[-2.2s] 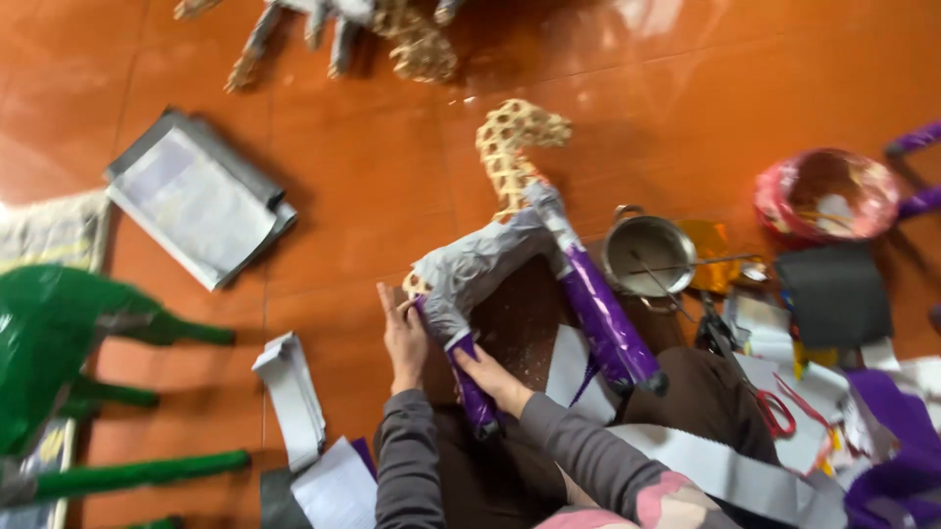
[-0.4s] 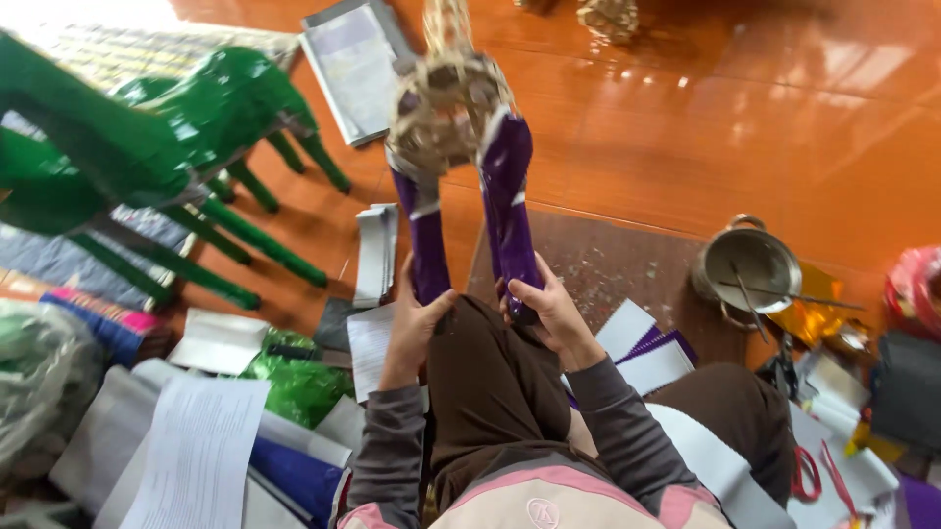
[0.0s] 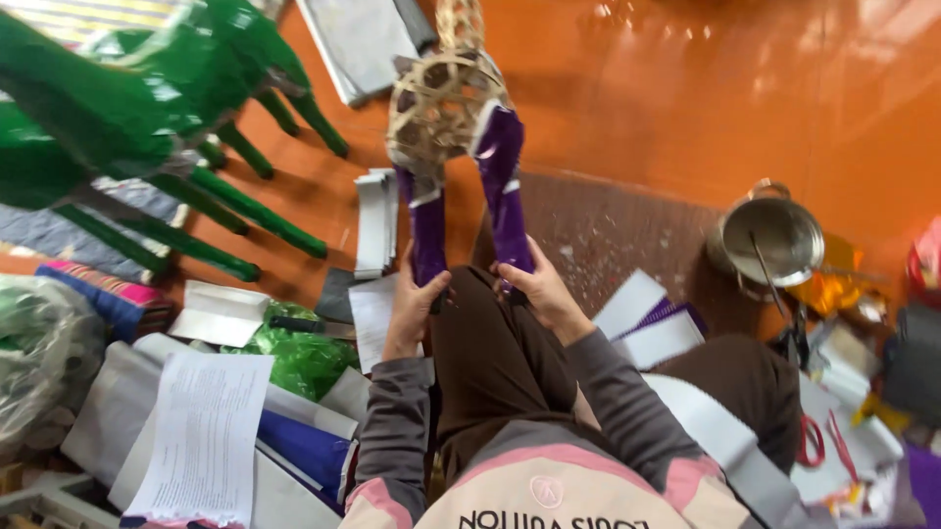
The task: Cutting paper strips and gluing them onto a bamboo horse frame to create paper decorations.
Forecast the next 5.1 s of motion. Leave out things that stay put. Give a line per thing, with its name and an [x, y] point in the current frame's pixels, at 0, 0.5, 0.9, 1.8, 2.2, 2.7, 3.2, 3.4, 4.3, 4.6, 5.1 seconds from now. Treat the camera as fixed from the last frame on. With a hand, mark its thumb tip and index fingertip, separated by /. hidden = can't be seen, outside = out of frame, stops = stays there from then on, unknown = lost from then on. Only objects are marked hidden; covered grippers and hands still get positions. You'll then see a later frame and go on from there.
bamboo horse frame with purple legs: [453, 135] [469, 116] stops
white-backed purple paper strip: [713, 433] [733, 436] [719, 430] [682, 407] [692, 400] [654, 385] [642, 341] [587, 344] [610, 259] [590, 266] [588, 276]
left hand: [446, 279]/[418, 242] [457, 303]/[474, 302] [588, 345]/[599, 318] [634, 342]/[644, 306] [629, 366]/[624, 357] [609, 350]/[617, 337] [587, 322]/[599, 329] [582, 304]/[601, 322] [592, 313]/[590, 275] [577, 310]/[574, 297] [568, 306]/[564, 300]
right hand: [503, 266]/[504, 235] [647, 355]/[657, 318] [600, 334]/[606, 311] [661, 370]/[656, 365] [633, 354]/[640, 357] [639, 330]/[642, 344] [539, 380]/[533, 366] [488, 417]/[507, 404] [638, 232]/[631, 232] [704, 244]/[713, 232] [769, 297]/[765, 285]

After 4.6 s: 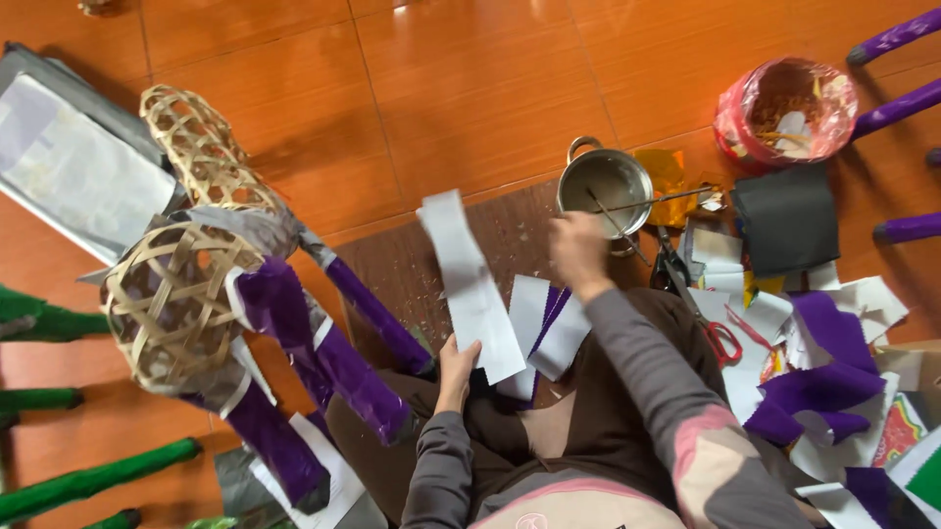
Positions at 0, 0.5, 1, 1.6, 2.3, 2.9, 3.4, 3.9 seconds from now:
wooden glue stick: [613, 220] [605, 214] [534, 259] [487, 262] [490, 247] [597, 225] [535, 281] [503, 325]
left hand: [482, 340]/[475, 327] [475, 336]/[469, 331] [491, 345]/[490, 337] [497, 346]/[496, 337] [495, 349]/[493, 340] [490, 340]/[487, 331] stops
right hand: [547, 234]/[548, 220] [625, 243]/[617, 233] [561, 284]/[552, 275] [521, 276]/[512, 265] [524, 274]/[518, 264] [617, 238]/[613, 232] [577, 311]/[566, 304] [543, 331]/[536, 325]

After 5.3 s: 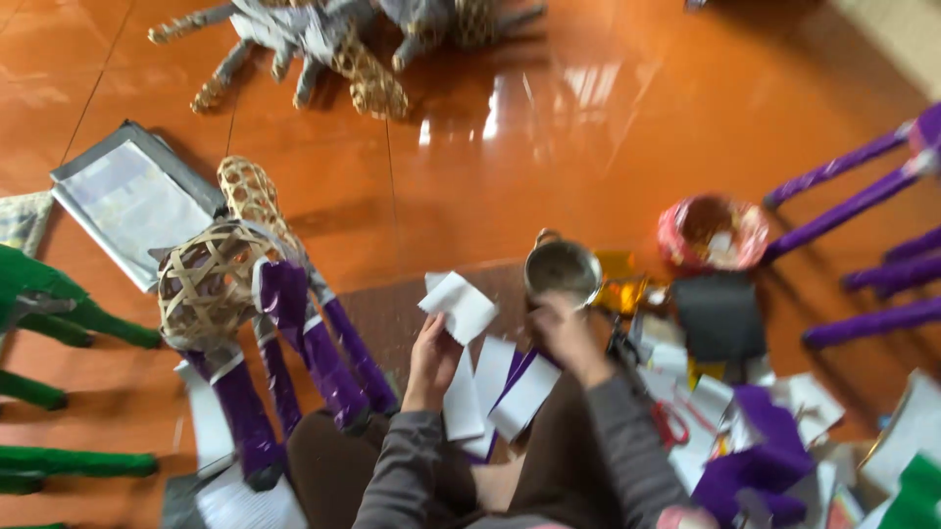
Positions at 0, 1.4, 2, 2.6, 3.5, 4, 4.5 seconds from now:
bamboo horse frame with purple legs: [253, 287] [253, 287] [253, 287] [253, 287] [224, 274] stops
white-backed purple paper strip: [459, 306] [277, 328] [224, 324] [228, 330] [187, 325] [172, 331] [179, 334]
left hand: [440, 311]/[449, 299] [240, 394]/[250, 389] [169, 376]/[173, 372] [216, 355]/[200, 341] [217, 357]/[210, 319] [162, 338]/[165, 332] [165, 328]/[172, 319]
right hand: [542, 318]/[548, 298] [276, 328]/[264, 326] [263, 298]/[257, 293] [264, 312]/[253, 309] [206, 312]/[211, 315] [216, 315]/[211, 308] [202, 318]/[199, 268]

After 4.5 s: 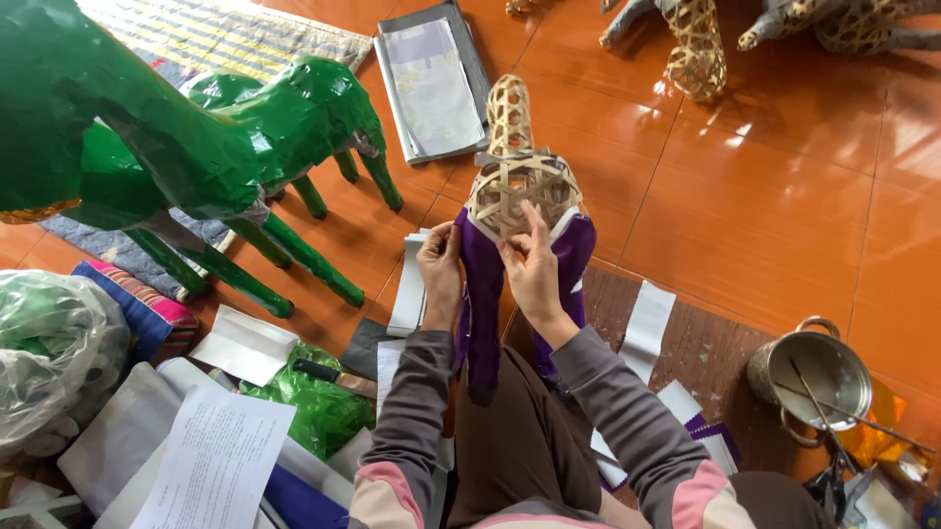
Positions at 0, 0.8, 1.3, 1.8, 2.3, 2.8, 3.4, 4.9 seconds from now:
bamboo horse frame with purple legs: [522, 203] [535, 200] [545, 209] [537, 223] stops
white-backed purple paper strip: [481, 250] [497, 252] [497, 260] [494, 267] stops
white-backed purple paper strip: [644, 338] [644, 338] [644, 338] [644, 338] [657, 389] stops
wooden glue stick: [816, 404] [816, 404] [816, 404] [816, 404] [807, 403] [797, 402] [789, 409] [782, 408]
left hand: [456, 228]/[463, 223] [475, 222]/[472, 212] [449, 234]/[454, 221] [459, 382]/[494, 379] [622, 445]/[610, 416] [614, 442]/[598, 419] [584, 423]/[585, 423] [616, 445]/[593, 423]
right hand: [497, 243]/[525, 200] [507, 239]/[524, 203] [507, 237]/[528, 199] [590, 351]/[599, 320] [682, 435]/[693, 425] [827, 449]/[828, 439] [783, 453]/[815, 437] [799, 444]/[818, 444]

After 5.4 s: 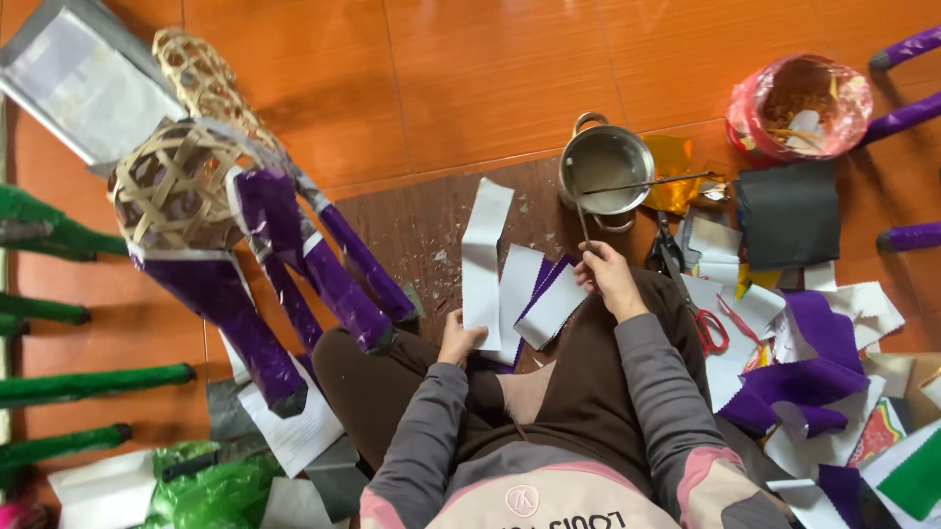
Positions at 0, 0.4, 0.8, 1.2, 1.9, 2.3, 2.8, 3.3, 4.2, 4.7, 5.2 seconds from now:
white-backed purple paper strip: [481, 264] [477, 266] [475, 266] [478, 258] [481, 263] [483, 273] [483, 269] [482, 265] [483, 265] [482, 256] [482, 243]
wooden glue stick: [581, 217] [540, 217] [502, 210] [497, 204] [546, 192] [589, 198] [509, 226] [529, 223] [524, 215] [532, 304] [547, 335]
left hand: [483, 325]/[465, 313] [493, 333]/[490, 316] [489, 342]/[491, 322] [491, 343]/[489, 326] [487, 340]/[485, 324] [486, 337]/[484, 320] [486, 334]/[484, 317] [488, 336]/[486, 318] [489, 335]/[489, 320] [493, 324]/[496, 305] [484, 278]/[498, 270]
right hand: [587, 250]/[583, 242] [571, 264]/[559, 250] [533, 250]/[529, 235] [538, 240]/[529, 222] [569, 236]/[566, 218] [612, 221]/[610, 217] [533, 250]/[525, 244] [544, 266]/[542, 260] [552, 246]/[549, 239] [566, 311]/[563, 307] [578, 370]/[574, 364]

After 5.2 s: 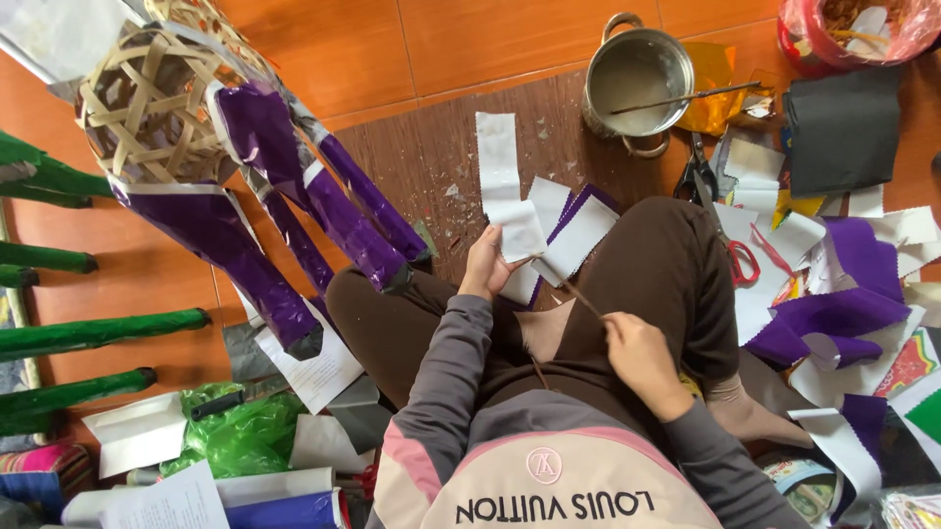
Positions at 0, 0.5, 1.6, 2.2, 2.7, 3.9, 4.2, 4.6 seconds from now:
bamboo horse frame with purple legs: [203, 125] [203, 125] [215, 156] [283, 160] [263, 163] [263, 163] [272, 160] [277, 164]
white-backed purple paper strip: [503, 188] [507, 196] [560, 132] [439, 177] [404, 191] [297, 226] [302, 230] [306, 239]
wooden glue stick: [570, 288] [634, 155] hidden [608, 163] [608, 163] [608, 163] [608, 163] hidden
left hand: [500, 225]/[515, 217] [500, 224]/[520, 214] [356, 252]/[342, 229] [384, 262]/[394, 239] [342, 238]/[374, 213] [320, 230]/[331, 205] [309, 239]/[323, 209] [307, 241]/[316, 211]
right hand: [601, 324]/[596, 317] [653, 199]/[650, 186] [577, 143]/[567, 126] [454, 169]/[437, 151] [437, 194]/[423, 175] [295, 228]/[316, 219] [334, 241]/[311, 229] [346, 251]/[321, 213]

